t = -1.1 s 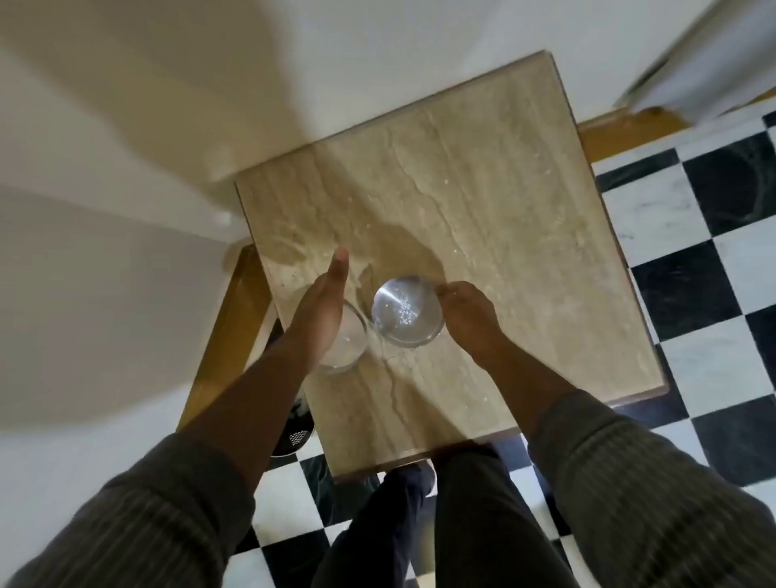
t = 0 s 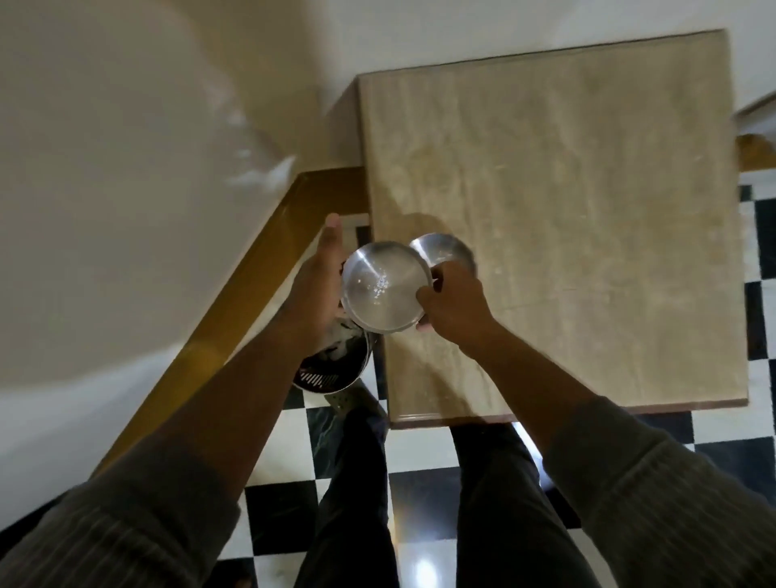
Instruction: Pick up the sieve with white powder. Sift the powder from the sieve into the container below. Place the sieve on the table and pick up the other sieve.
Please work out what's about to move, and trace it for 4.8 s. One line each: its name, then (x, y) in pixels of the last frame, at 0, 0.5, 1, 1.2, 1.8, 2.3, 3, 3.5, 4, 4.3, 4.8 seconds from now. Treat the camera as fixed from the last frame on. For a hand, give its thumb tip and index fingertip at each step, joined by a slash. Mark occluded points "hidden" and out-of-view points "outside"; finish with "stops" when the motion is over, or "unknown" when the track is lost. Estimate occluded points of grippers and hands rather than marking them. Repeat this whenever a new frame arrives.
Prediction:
round steel ashtray-like dish: (386, 286) (296, 354) (304, 344) (306, 341) (321, 334) (315, 342) (308, 346) (323, 302) (449, 263) (514, 264) (518, 261)
left hand: (322, 225)/(360, 254) (220, 318)/(260, 339) (304, 345)/(301, 329) (314, 354)/(306, 321) (329, 366)/(291, 313) (328, 364)/(288, 316) (262, 345)/(273, 340) (272, 303)/(277, 293) (417, 249)/(424, 237) (492, 259)/(494, 251) (512, 259)/(520, 261)
right hand: (418, 299)/(418, 284) (318, 358)/(319, 348) (320, 344)/(307, 327) (319, 353)/(310, 334) (316, 425)/(302, 350) (331, 423)/(297, 357) (321, 348)/(319, 330) (348, 305)/(341, 301) (498, 269)/(487, 265) (560, 272)/(549, 267) (558, 275)/(547, 272)

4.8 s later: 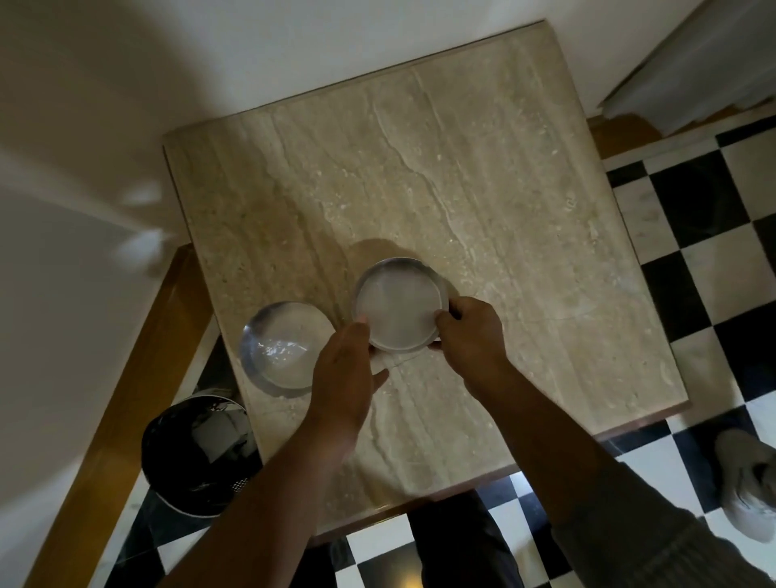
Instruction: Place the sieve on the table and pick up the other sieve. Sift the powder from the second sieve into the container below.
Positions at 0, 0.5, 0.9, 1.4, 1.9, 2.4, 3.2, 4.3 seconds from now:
round steel ashtray-like dish: (289, 348) (289, 348) (292, 347) (296, 345) (199, 423) (160, 463) (191, 448) (207, 449)
left hand: (363, 318)/(379, 314) (335, 335)/(367, 340) (227, 355)/(246, 362) (207, 354)/(236, 348) (98, 458)/(129, 442) (77, 499)/(119, 466) (189, 501)/(131, 430) (196, 497)/(151, 433)
right hand: (441, 314)/(430, 313) (402, 352)/(399, 355) (340, 369)/(339, 370) (304, 379)/(315, 348) (205, 451)/(219, 413) (158, 487)/(137, 448) (113, 522)/(104, 423) (217, 487)/(185, 460)

